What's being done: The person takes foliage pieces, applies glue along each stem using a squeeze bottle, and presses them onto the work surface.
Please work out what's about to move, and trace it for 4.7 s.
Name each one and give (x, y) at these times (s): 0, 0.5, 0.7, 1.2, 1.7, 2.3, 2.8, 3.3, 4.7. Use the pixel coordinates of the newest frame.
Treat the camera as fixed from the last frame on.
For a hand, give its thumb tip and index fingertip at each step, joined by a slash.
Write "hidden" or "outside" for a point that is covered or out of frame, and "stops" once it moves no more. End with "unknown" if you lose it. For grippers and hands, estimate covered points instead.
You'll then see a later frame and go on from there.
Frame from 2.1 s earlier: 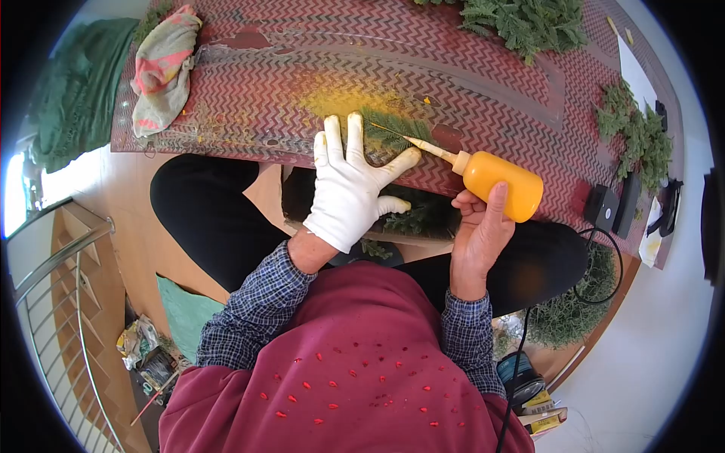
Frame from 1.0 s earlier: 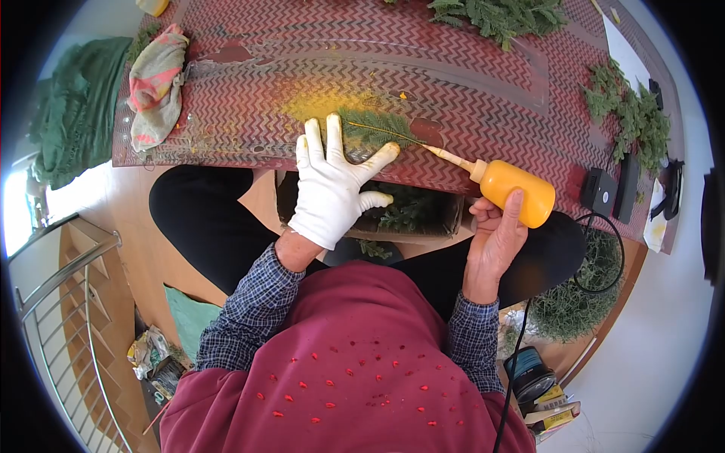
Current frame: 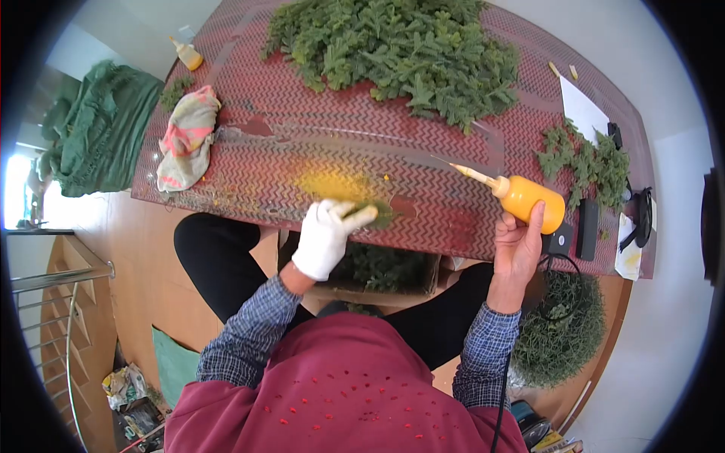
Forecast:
yellow squeeze glue bottle: (530, 203) (534, 208) (534, 209) (529, 210) (520, 209) (515, 207) (510, 205) (463, 221) (430, 209)
green foliage sprig: hidden hidden hidden (338, 139) (325, 164) (330, 190) (338, 188) (342, 189) (344, 187)
left hand: (345, 227)/(369, 213) (391, 174)/(397, 146) (429, 103)/(427, 86) (310, 151)/(320, 143) (328, 209)/(325, 201) (351, 211)/(357, 214) (387, 249)/(392, 250) (362, 237)/(359, 196) (359, 243)/(363, 199)
right hand: (545, 205)/(531, 193) (551, 213)/(536, 198) (548, 213)/(535, 200) (545, 215)/(528, 200) (536, 211)/(518, 197) (531, 209)/(513, 197) (526, 207)/(509, 195) (478, 224)/(462, 209) (432, 207)/(425, 203)

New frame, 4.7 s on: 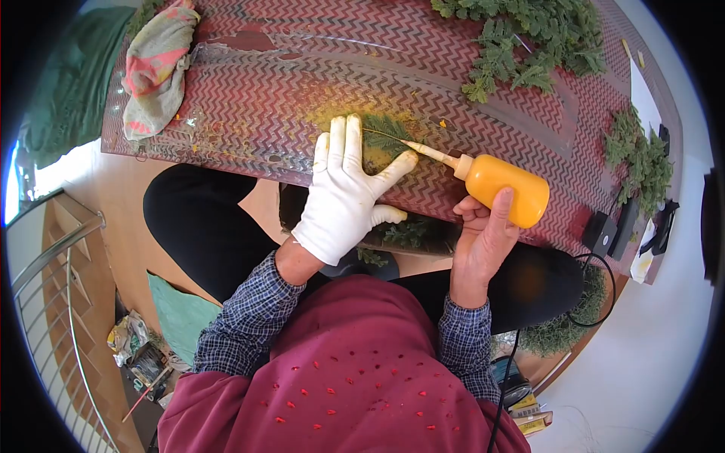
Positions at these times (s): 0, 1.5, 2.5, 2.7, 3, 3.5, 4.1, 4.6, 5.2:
yellow squeeze glue bottle: (504, 189) (529, 215) (608, 230) (604, 225) (598, 221) (581, 216) (492, 198) (495, 198) (513, 218)
green foliage sprig: (481, 80) (481, 80) (481, 80) (493, 57) (433, 121) (385, 141) (378, 132) (387, 129) (391, 133)
left hand: (397, 214)/(412, 155) (397, 209)/(415, 157) (479, 179)/(461, 142) (491, 90)/(469, 73) (399, 139)/(389, 115) (334, 159)/(334, 113) (393, 205)/(403, 149) (389, 216)/(411, 158) unknown
right hand: (510, 191)/(496, 177) (537, 219)/(522, 205) (619, 244)/(611, 218) (617, 238)/(608, 215) (613, 234)/(600, 208) (597, 227)/(582, 202) (500, 203)/(481, 182) (499, 200)/(484, 184) (515, 221)/(503, 204)

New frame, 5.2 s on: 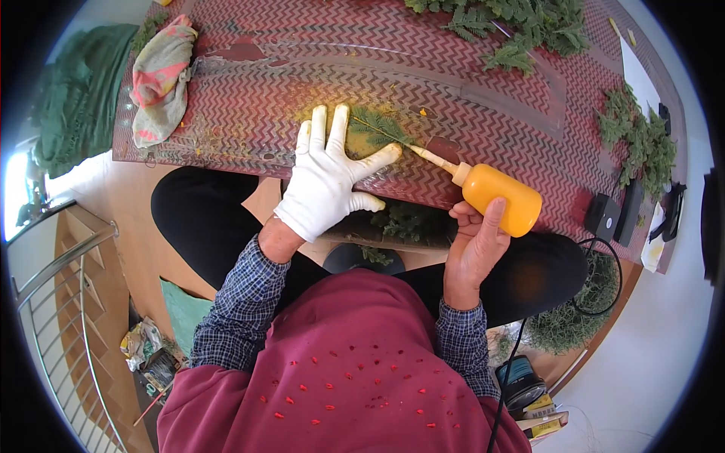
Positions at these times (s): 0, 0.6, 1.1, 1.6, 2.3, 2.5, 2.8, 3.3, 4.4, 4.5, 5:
yellow squeeze glue bottle: (500, 198) (516, 206) (516, 212) (501, 200) (606, 206) (606, 211) (606, 211) (598, 207) (467, 159) (457, 154) (457, 154)
green foliage sprig: (372, 124) (377, 128) (375, 127) (374, 127) (410, 189) (430, 238) hidden hidden hidden hidden hidden
green foliage sprig: hidden hidden hidden hidden hidden hidden (517, 60) (349, 92) (345, 124) stops
green foliage sprig: hidden hidden hidden hidden hidden hidden hidden (356, 54) (306, 80) stops
right hand: (501, 201)/(489, 186) (518, 208)/(505, 193) (526, 216)/(508, 199) (509, 202)/(491, 186) (622, 220)/(607, 191) (621, 224)/(608, 196) (619, 224)/(607, 196) (615, 219)/(600, 191) (473, 162)/(461, 150) (461, 156)/(449, 147) (459, 152)/(450, 145)

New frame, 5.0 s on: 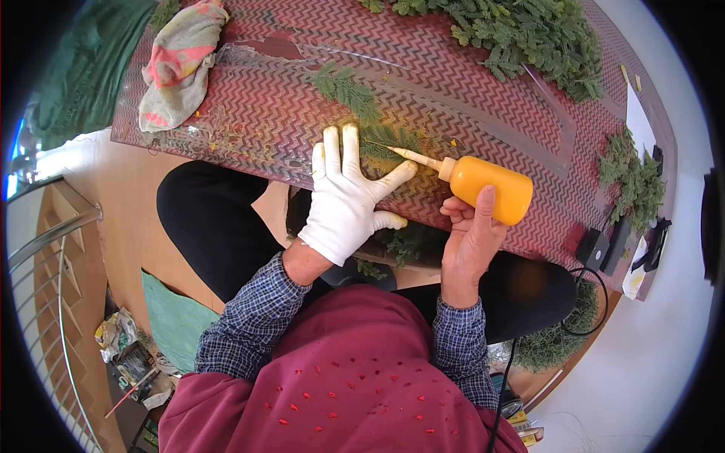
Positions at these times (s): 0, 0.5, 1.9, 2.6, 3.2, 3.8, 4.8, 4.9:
yellow squeeze glue bottle: (488, 189) (505, 200) (512, 207) (539, 209) (572, 224) (570, 222) stops
green foliage sprig: (385, 145) hidden hidden (393, 142) (450, 219) hidden hidden hidden
green foliage sprig: (346, 92) (346, 92) (346, 92) (346, 92) (346, 92) (356, 97) (388, 144) (388, 144)
right hand: (492, 188)/(481, 179) (508, 200)/(498, 191) (524, 209)/(508, 196) (552, 214)/(538, 197) (585, 235)/(572, 214) (584, 232)/(570, 210) (580, 231)/(568, 210) (578, 230)/(567, 209)

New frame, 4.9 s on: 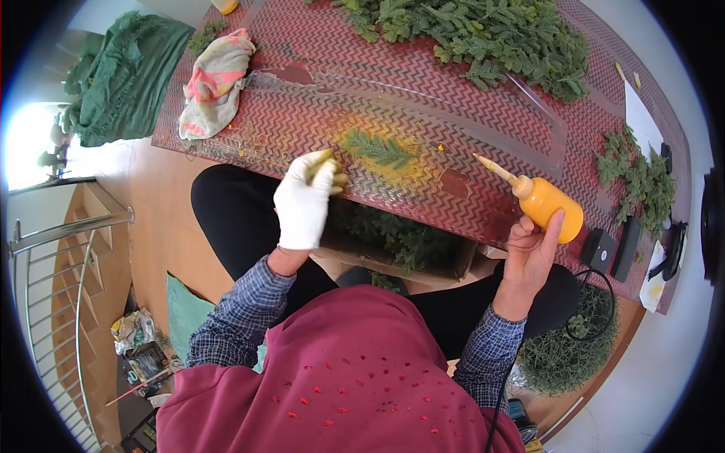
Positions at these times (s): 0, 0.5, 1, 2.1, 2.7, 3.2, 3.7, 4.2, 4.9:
yellow squeeze glue bottle: (549, 208) (472, 182) (468, 176) (504, 178) (519, 188) (584, 206) (590, 215) (594, 219) (573, 206)
green foliage sprig: (378, 148) (373, 143) (374, 141) hidden (384, 143) (397, 156) hidden hidden hidden
green foliage sprig: hidden hidden hidden hidden hidden hidden (500, 72) (456, 84) (374, 146)
left hand: (330, 165)/(327, 155) (392, 198)/(390, 152) (390, 201)/(393, 154) unknown
right hand: (563, 216)/(551, 198) (476, 183)/(468, 176) (468, 174)/(465, 170) (510, 176)/(503, 172) (526, 186)/(518, 181) (598, 212)/(587, 192) (605, 224)/(591, 203) (607, 227)/(596, 209) (589, 214)/(574, 196)

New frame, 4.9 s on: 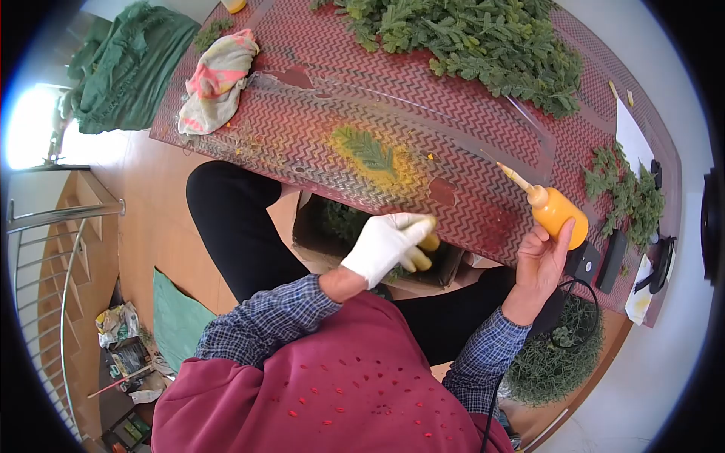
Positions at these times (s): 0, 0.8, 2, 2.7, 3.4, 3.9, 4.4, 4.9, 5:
yellow squeeze glue bottle: (557, 216) (455, 190) (454, 201) (464, 219) (475, 228) (468, 215) stops
left hand: (424, 213)/(427, 219) (368, 196)/(377, 153) (361, 208)/(382, 163) (364, 208)/(383, 167) (371, 216)/(391, 176) (379, 215)/(393, 172) unknown
right hand: (573, 224)/(558, 206) (459, 190)/(453, 181) (452, 199)/(449, 192) (461, 218)/(456, 208) (473, 229)/(466, 218) (464, 215)/(460, 205) (460, 218)/(458, 208) (455, 214)/(456, 204) (455, 214)/(456, 205)

